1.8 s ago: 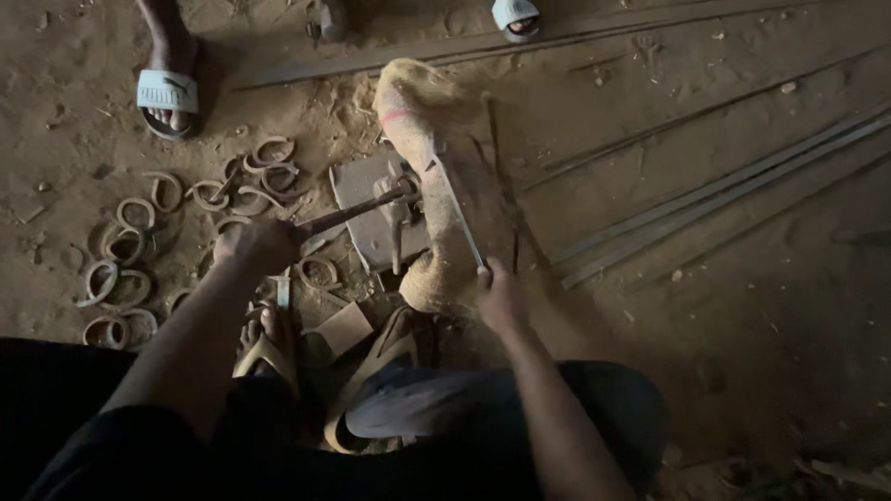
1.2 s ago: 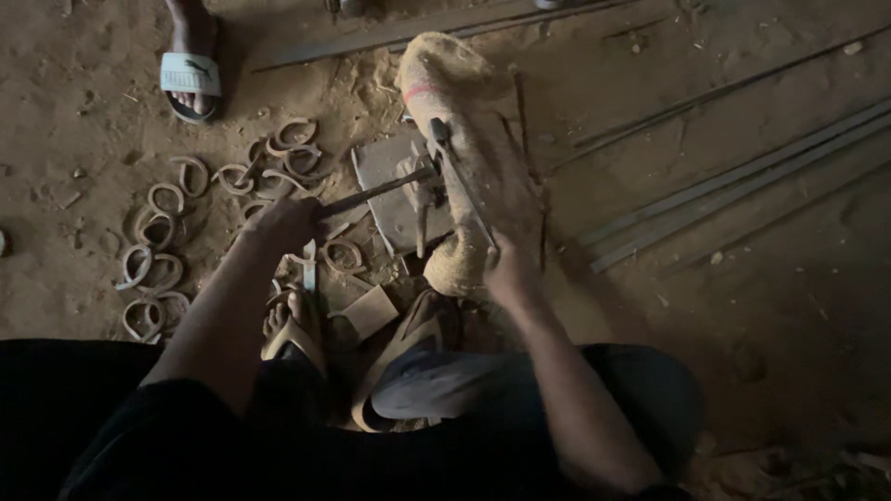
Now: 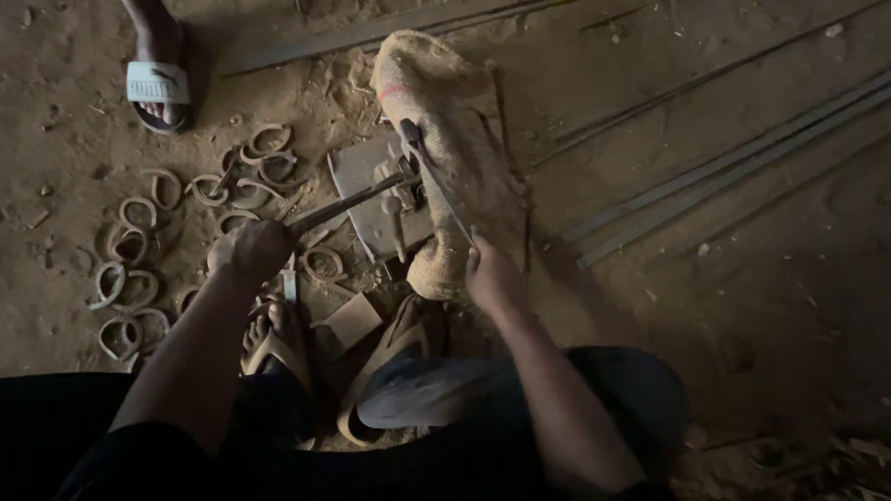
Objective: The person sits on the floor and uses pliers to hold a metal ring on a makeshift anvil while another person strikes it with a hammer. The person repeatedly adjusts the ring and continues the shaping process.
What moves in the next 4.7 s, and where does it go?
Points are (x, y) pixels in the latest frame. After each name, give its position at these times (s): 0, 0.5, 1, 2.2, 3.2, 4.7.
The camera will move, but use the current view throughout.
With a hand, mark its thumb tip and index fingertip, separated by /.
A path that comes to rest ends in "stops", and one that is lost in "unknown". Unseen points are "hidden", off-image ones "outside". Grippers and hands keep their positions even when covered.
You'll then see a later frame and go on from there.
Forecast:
long metal tongs: (345, 205) (354, 212) (354, 213) (367, 225) (380, 227) (379, 234)
left hand: (300, 234)/(281, 250) (315, 240)/(294, 254) (323, 236)/(303, 256) (339, 261)/(324, 287) (359, 269)/(342, 291) (362, 270)/(348, 295)

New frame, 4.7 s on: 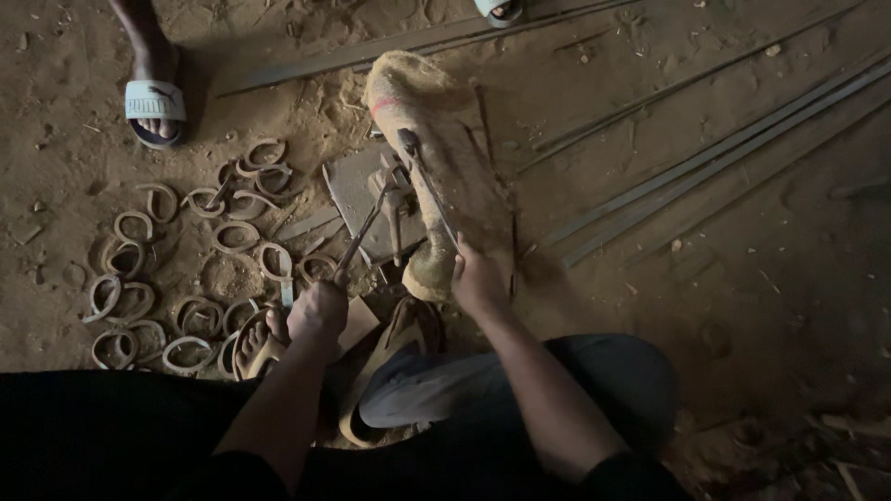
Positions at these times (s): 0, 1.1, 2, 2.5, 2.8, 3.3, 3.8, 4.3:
long metal tongs: (359, 237) (362, 231) (357, 246) (374, 270) (395, 352) (366, 250) (367, 241) (380, 282)
long-handled chisel: (433, 195) (429, 195) (461, 185) (506, 261) stops
rusty metal ring: (390, 182) (390, 178) (392, 186) (404, 203) (424, 285) (469, 119) (117, 182) outside
left hand: (343, 272)/(330, 298) (345, 274)/(334, 300) (350, 283)/(341, 302) (354, 312)/(348, 325) (365, 318)/(362, 330) (341, 307)/(343, 303) (327, 301)/(330, 305) (241, 276)/(231, 274)
right hand: (459, 258)/(460, 235) (455, 264)/(458, 237) (474, 242)/(481, 222) (419, 245)/(413, 216) (407, 307)/(416, 296) (443, 108)/(446, 121) outside (368, 329)/(356, 312)

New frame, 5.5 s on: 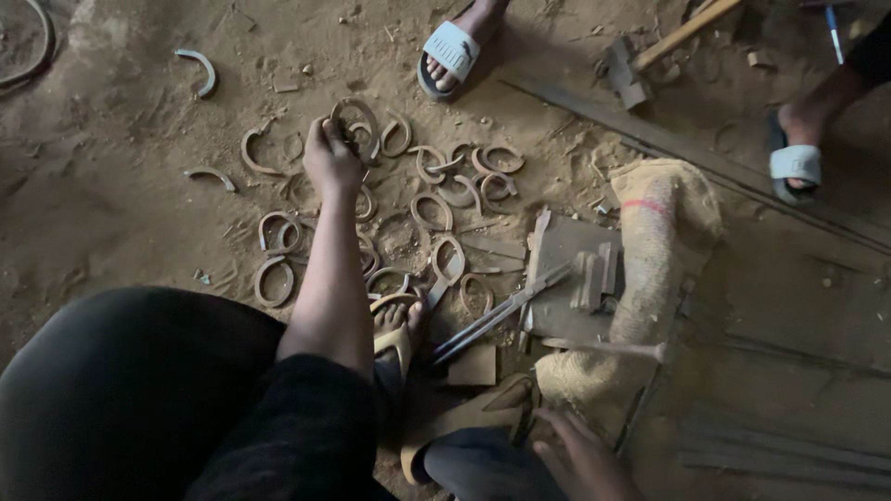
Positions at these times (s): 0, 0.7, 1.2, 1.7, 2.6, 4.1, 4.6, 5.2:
long metal tongs: (504, 312) (504, 312) (504, 312) (504, 312) (504, 312) (675, 259) (613, 479) (606, 484)
rusty metal ring: hidden hidden hidden (400, 198) (786, 500) outside outside outside
rusty oval metal ring: (355, 129) (357, 196) (324, 184) stops
left hand: (329, 124)/(336, 129) (400, 207)/(396, 193) (436, 199)/(420, 205) (407, 180)/(402, 199) (711, 458)/(759, 451) (627, 465)/(663, 396) outside outside
right hand: (538, 447)/(540, 412) (541, 444)/(542, 409) (542, 427)/(543, 395) (543, 422)/(544, 391) outside outside outside outside

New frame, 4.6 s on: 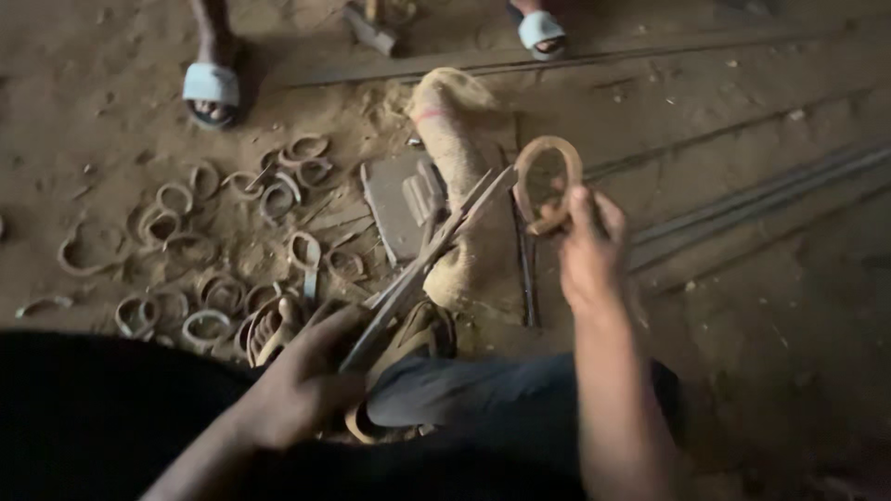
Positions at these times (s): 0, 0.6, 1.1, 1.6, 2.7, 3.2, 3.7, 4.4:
long metal tongs: (425, 264) (425, 277) (387, 308) (393, 302) (337, 196) (374, 214) (381, 209) (381, 212)
long-handled chisel: (528, 264) (528, 264) (528, 264) (528, 264) (528, 264) (528, 264) (528, 264) (521, 214)
rusty metal ring: (548, 184) (508, 208) (470, 234) (483, 230) (403, 150) (420, 161) (426, 161) (429, 165)
rolled burlap sack: (459, 181) (459, 181) (459, 181) (459, 181) (473, 163) (454, 155) (459, 154) (468, 163)
left hand: (360, 386)/(382, 323) (360, 371)/(367, 342) (340, 368)/(319, 376) (341, 365)/(321, 361) (301, 217)/(273, 254) (343, 221)/(322, 244) (341, 223)/(328, 253) (353, 228)/(339, 246)
right hand: (580, 189)/(562, 183) (541, 206)/(524, 216) (499, 226)/(483, 234) (509, 217)/(492, 228) (477, 198)/(506, 156) (456, 204)/(451, 169) (436, 207)/(454, 171) (520, 253)/(532, 257)

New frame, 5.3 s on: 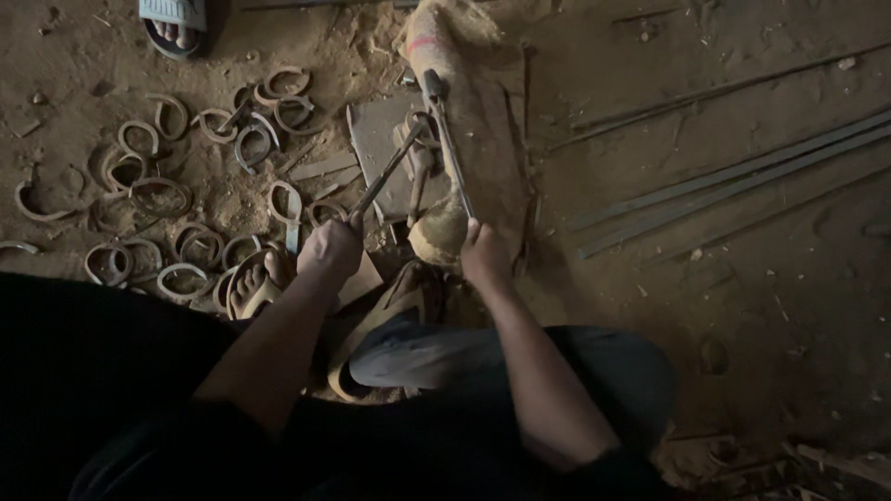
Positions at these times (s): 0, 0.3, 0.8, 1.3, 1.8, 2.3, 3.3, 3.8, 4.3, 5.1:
long metal tongs: (383, 178) (385, 178) (384, 179) (384, 177) (384, 177) (384, 178) (384, 180) (385, 179) (384, 179) (359, 183)
rusty metal ring: (425, 129) (423, 133) (427, 136) (429, 138) (428, 138) (428, 136) (426, 133) (428, 139) (428, 136) (402, 139)
left hand: (357, 213)/(343, 245) (359, 213)/(345, 244) (358, 212)/(342, 242) (356, 209)/(340, 232) (356, 210)/(337, 235) (355, 206)/(339, 241) (359, 215)/(343, 243) (361, 212)/(340, 237) (360, 210)/(339, 238) (336, 222)/(324, 248)

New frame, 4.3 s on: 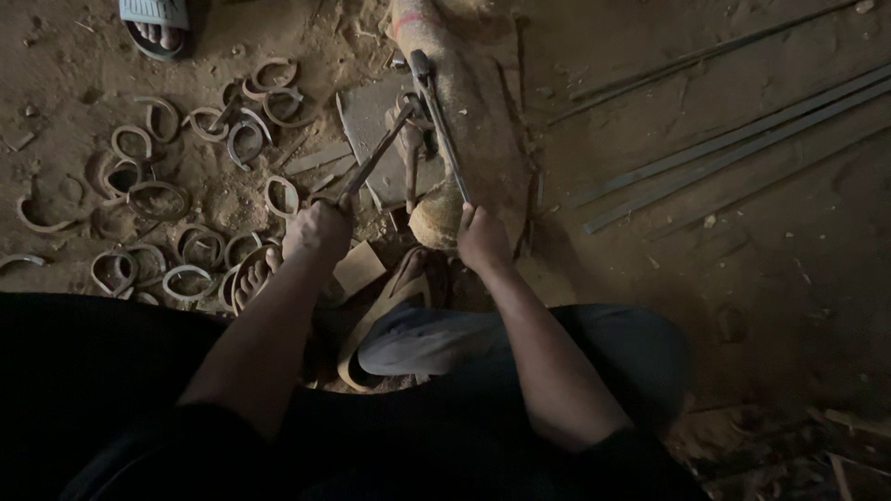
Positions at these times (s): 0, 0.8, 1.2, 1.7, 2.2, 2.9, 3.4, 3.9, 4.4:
long metal tongs: (372, 160) (347, 167) (349, 150) (356, 170) (349, 180) (318, 164) (353, 153) stops
long-handled chisel: (443, 132) (455, 131) (453, 114) (455, 130) (448, 125) (453, 132) (501, 81) (452, 111) (437, 127)
rusty metal ring: (415, 111) (389, 117) (404, 92) (436, 111) (433, 127) (389, 115) (413, 104) stops
left hand: (349, 194)/(330, 225) (327, 208)/(317, 237) (330, 213)/(313, 230) (308, 239)/(307, 213) (295, 238)/(298, 209) (280, 196)/(265, 226) (326, 183)/(311, 201) (320, 183)/(308, 187) (323, 170)/(299, 200)
right hand: (467, 206)/(470, 225) (475, 200)/(478, 213) (474, 177)/(493, 166) (446, 123)/(453, 95) (446, 137)/(439, 108) (456, 183)/(479, 170) (492, 140)/(505, 140) (475, 182)/(484, 160) (453, 192)/(461, 168)

